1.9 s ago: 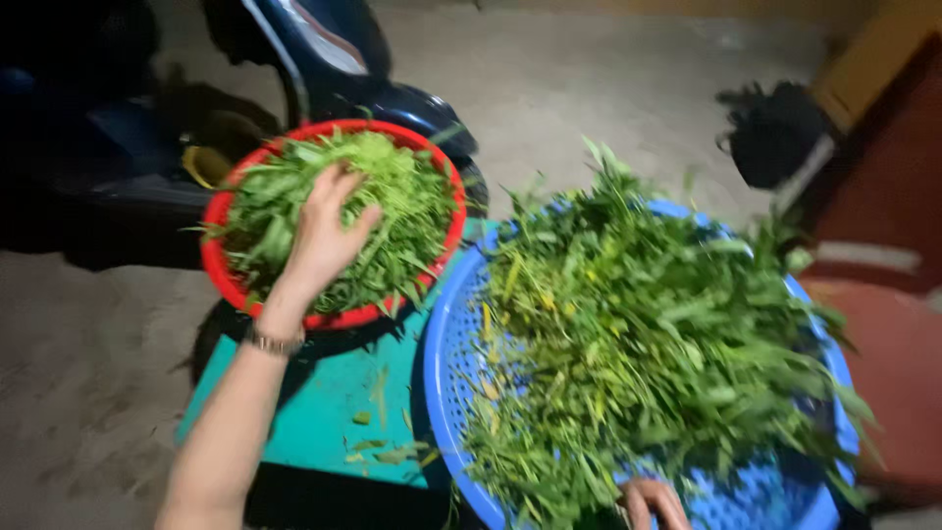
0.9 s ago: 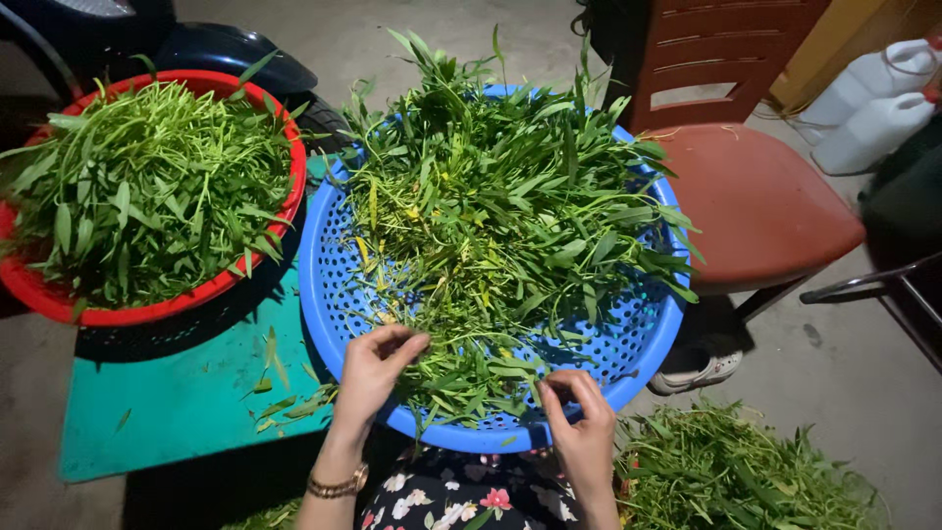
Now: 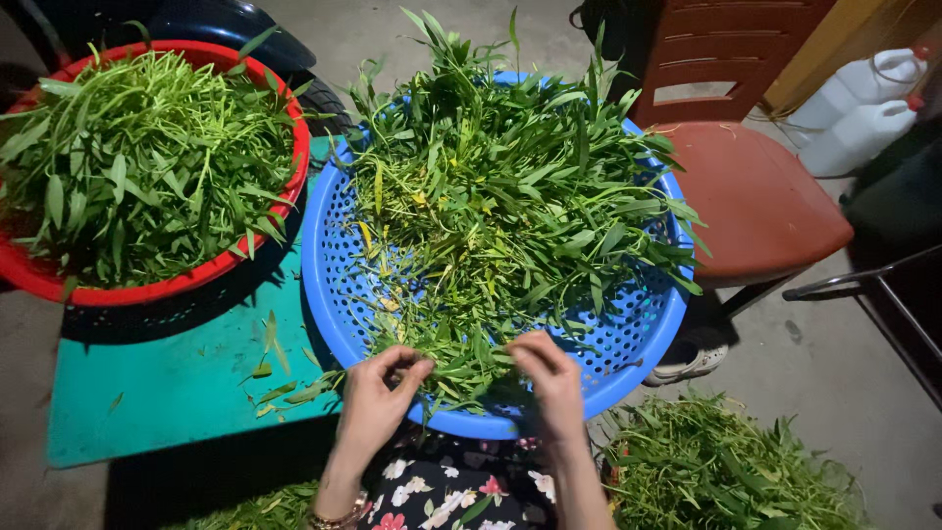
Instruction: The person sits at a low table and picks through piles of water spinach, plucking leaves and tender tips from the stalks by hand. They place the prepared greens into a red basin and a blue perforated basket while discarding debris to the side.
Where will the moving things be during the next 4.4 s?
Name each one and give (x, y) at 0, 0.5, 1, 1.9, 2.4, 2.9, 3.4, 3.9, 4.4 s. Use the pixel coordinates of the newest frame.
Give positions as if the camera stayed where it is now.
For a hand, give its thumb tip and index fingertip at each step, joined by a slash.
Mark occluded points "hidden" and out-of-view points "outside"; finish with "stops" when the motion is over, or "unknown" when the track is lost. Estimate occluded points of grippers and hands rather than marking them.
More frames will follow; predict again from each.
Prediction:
water spinach stalk: (471, 361) (493, 371) (488, 372) (474, 371) hidden hidden hidden hidden hidden
water spinach stalk: hidden hidden hidden hidden (452, 272) (464, 258) (484, 352) (484, 365) (513, 372)
left hand: (430, 368)/(425, 364) (495, 370)/(490, 363) (495, 374)/(489, 354) (464, 370)/(458, 363) (446, 291)/(441, 284) (424, 304)/(421, 290) (414, 381)/(413, 366) (428, 391)/(428, 379) (478, 368)/(479, 350)
right hand: (516, 352)/(514, 341) (518, 359)/(505, 346) (514, 362)/(501, 347) (490, 385)/(489, 378) (533, 363)/(533, 352) (523, 367)/(523, 364) (519, 382)/(518, 364) (497, 390)/(492, 368) (586, 339)/(575, 331)

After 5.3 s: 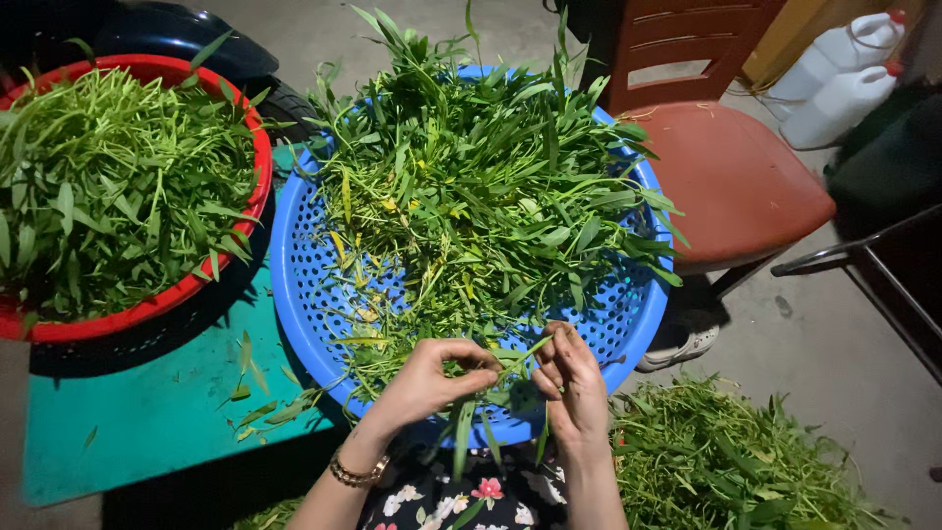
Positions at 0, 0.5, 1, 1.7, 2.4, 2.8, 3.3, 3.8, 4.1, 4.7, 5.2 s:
bunch of water spinach tips: (551, 400) (554, 369) (538, 398) (492, 405) (504, 431) (499, 438) (548, 415) (527, 413) (535, 423) (495, 414) (522, 443)
water spinach stalk: hidden hidden (445, 273) (466, 354) (503, 368) (498, 371) hidden hidden hidden hidden hidden
water spinach stalk: hidden hidden hidden hidden hidden hidden hidden (411, 224) (423, 229) (490, 349) (490, 393)
left hand: (491, 374)/(493, 368) (413, 372)/(411, 349) (448, 287)/(433, 268) (449, 372)/(449, 363) (480, 380)/(477, 364) (488, 385)/(478, 378) (407, 256)/(407, 239) (395, 227)/(409, 206) (431, 208)/(419, 204) (470, 350)/(466, 353) (459, 389)/(446, 376)
right hand: (565, 333)/(549, 330) (629, 331)/(621, 325) (601, 332)/(588, 334) (502, 392)/(483, 349) (550, 355)/(540, 353) (528, 365)/(518, 364) (598, 346)/(583, 350) (571, 342)/(546, 347) (536, 365)/(536, 360) (492, 395)/(485, 358) (572, 360)/(563, 372)

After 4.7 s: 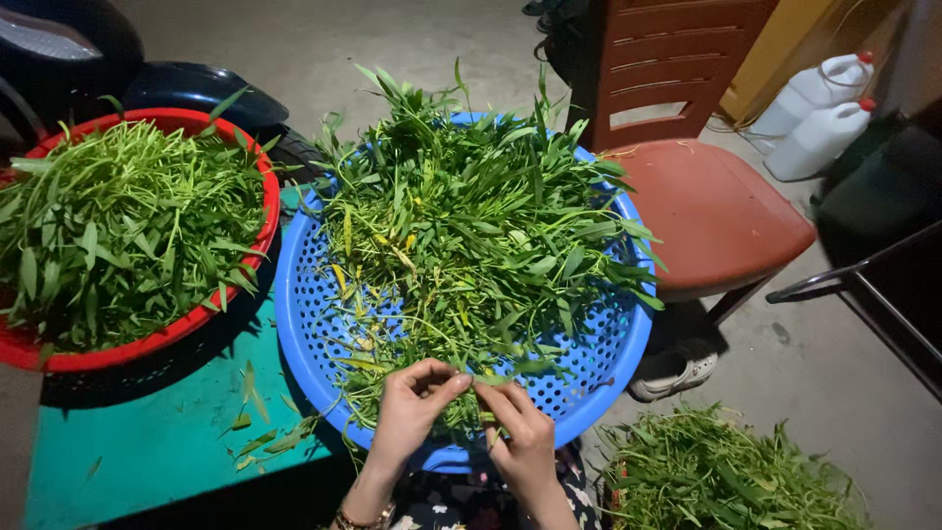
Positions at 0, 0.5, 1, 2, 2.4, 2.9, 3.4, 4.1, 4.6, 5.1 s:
bunch of water spinach tips: (492, 442) (518, 472) (507, 476) (544, 435) (517, 457) (478, 438) (555, 444) (548, 465) (586, 476) (573, 478)
water spinach stalk: (486, 377) (486, 421) (511, 413) hidden hidden hidden hidden hidden hidden hidden
water spinach stalk: hidden hidden hidden (386, 229) (428, 296) (469, 352) (547, 414) (521, 429) hidden hidden
left hand: (466, 378)/(463, 381) (455, 416)/(443, 403) (505, 426)/(498, 412) (389, 231)/(384, 221) (402, 357)/(404, 348) (435, 403)/(437, 394) (435, 372)/(439, 344) (500, 430)/(491, 420) (396, 367)/(393, 354) (416, 417)/(395, 349)
right hand: (489, 423)/(481, 385) (566, 386)/(558, 398) (536, 404)/(527, 404) (564, 382)/(550, 384) (516, 403)/(523, 386) (476, 425)/(458, 385) (614, 367)/(601, 365) (568, 394)/(565, 390) (681, 408)/(667, 413) (649, 402)/(637, 407)

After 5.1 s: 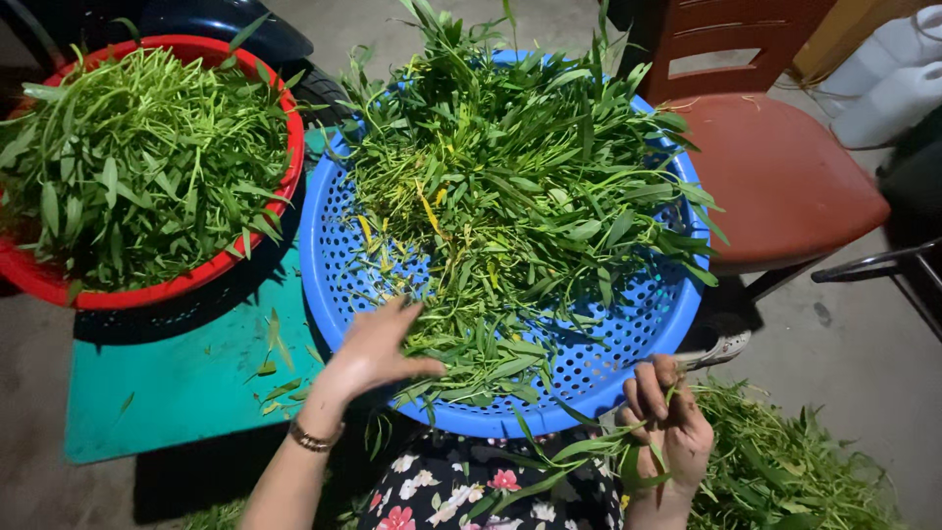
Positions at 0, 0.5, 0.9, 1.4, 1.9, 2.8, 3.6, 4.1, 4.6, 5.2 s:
bunch of water spinach tips: (596, 448) (592, 447) (573, 441) (577, 459) (556, 421) (571, 431) (532, 447) (523, 448) (571, 449) (574, 443)
large handful of leaf and stem scraps: (464, 361) (441, 358) (246, 460) hidden hidden hidden hidden hidden hidden hidden
water spinach stalk: hidden hidden hidden (449, 287) (455, 355) (464, 380) (521, 385) (520, 391) hidden hidden
left hand: (438, 374)/(419, 306) (388, 383)/(396, 327) (224, 470)/(210, 374) (453, 297)/(437, 278) (428, 382)/(425, 365) (434, 409)/(446, 392) (517, 381)/(512, 371) (519, 395)/(513, 386) (352, 443)/(331, 392) (361, 323)/(356, 313)
right hand: (684, 379)/(670, 384) (679, 376)/(664, 381) (653, 360)/(638, 367) (655, 377)/(635, 373) (615, 371)/(601, 364) (492, 406)/(481, 380) (555, 368)/(542, 364) (556, 365)/(546, 361) (646, 379)/(629, 377) (642, 382)/(624, 387)

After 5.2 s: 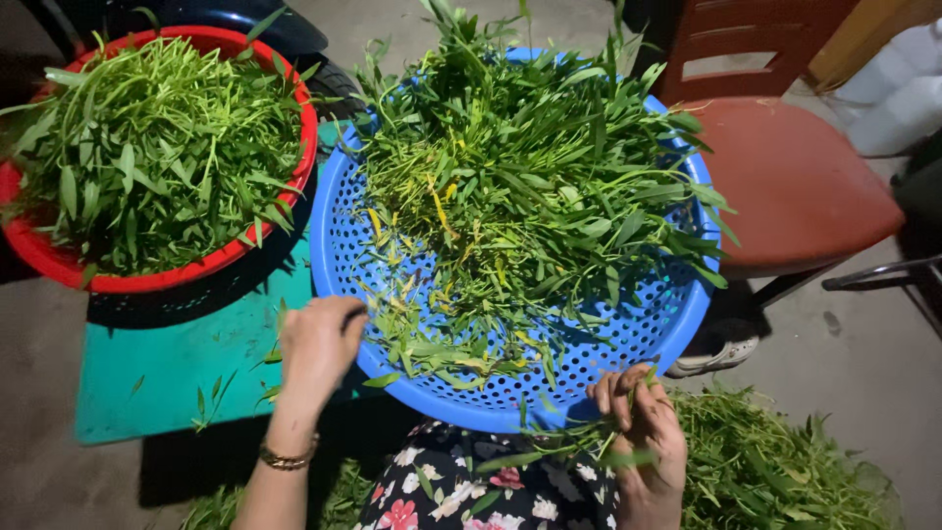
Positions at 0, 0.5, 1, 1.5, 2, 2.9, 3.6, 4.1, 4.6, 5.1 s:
bunch of water spinach tips: (577, 442) (568, 446) (565, 447) (557, 459) (568, 473) (617, 417) (617, 419) (510, 437) (523, 457) (547, 459)
small handful of yellowed leaf scraps: (427, 350) (432, 351) (290, 345) hidden hidden hidden hidden hidden hidden hidden
water spinach stalk: hidden hidden hidden hidden hidden hidden (475, 305) (483, 388) hidden hidden
left hand: (368, 316)/(363, 306) (430, 376)/(428, 289) (282, 352)/(276, 324) (386, 360)/(388, 336) (510, 289)/(520, 277) (370, 392)/(371, 372) (465, 316)/(463, 312) (478, 405)/(469, 395) (409, 456)/(409, 444) (484, 305)/(477, 294)
right hand: (647, 383)/(629, 388) (639, 385)/(622, 392) (643, 381)/(625, 388) (620, 384)/(607, 373) (600, 405)/(598, 396) (590, 387)/(595, 379) (584, 396)/(587, 392) (507, 439)/(497, 391) (550, 398)/(548, 393) (597, 382)/(589, 379)

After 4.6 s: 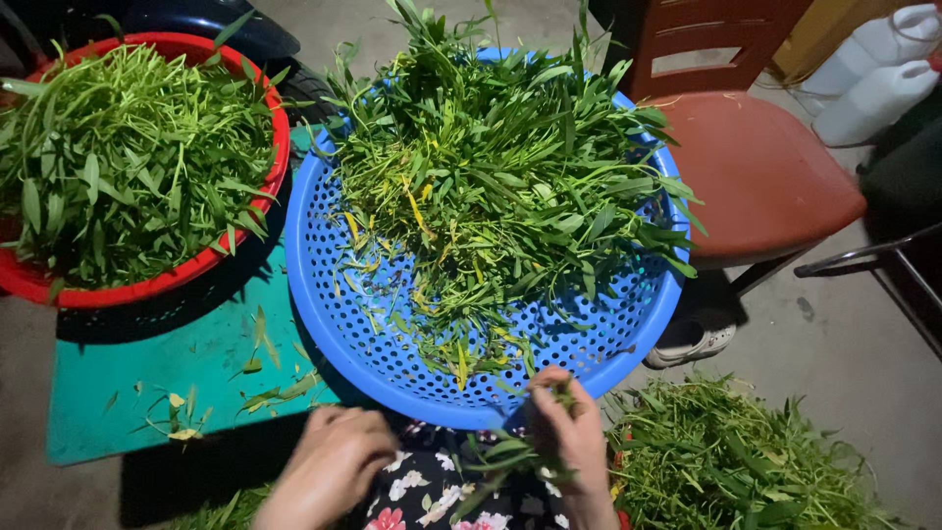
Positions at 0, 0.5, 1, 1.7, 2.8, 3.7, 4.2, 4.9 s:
bunch of water spinach tips: (509, 453) (533, 454) (514, 454) (523, 417) (585, 412) (500, 435) (512, 430) (521, 435)
water spinach stalk: hidden (475, 298) (465, 306) (437, 303) (461, 360) (492, 404) (479, 385) (511, 417)
left hand: (395, 458)/(395, 447) (466, 304)/(459, 293) (379, 324)/(379, 317) (368, 330)/(374, 322) (393, 367)/(397, 359) (339, 427)/(330, 395) (467, 366)/(474, 346) (435, 404)/(430, 392)
right hand: (534, 394)/(532, 389) (579, 376)/(572, 373) (560, 369)/(551, 373) (508, 376)/(506, 375) (498, 380)/(493, 355) (516, 352)/(509, 346) (503, 372)/(504, 370) (532, 361)/(526, 358)

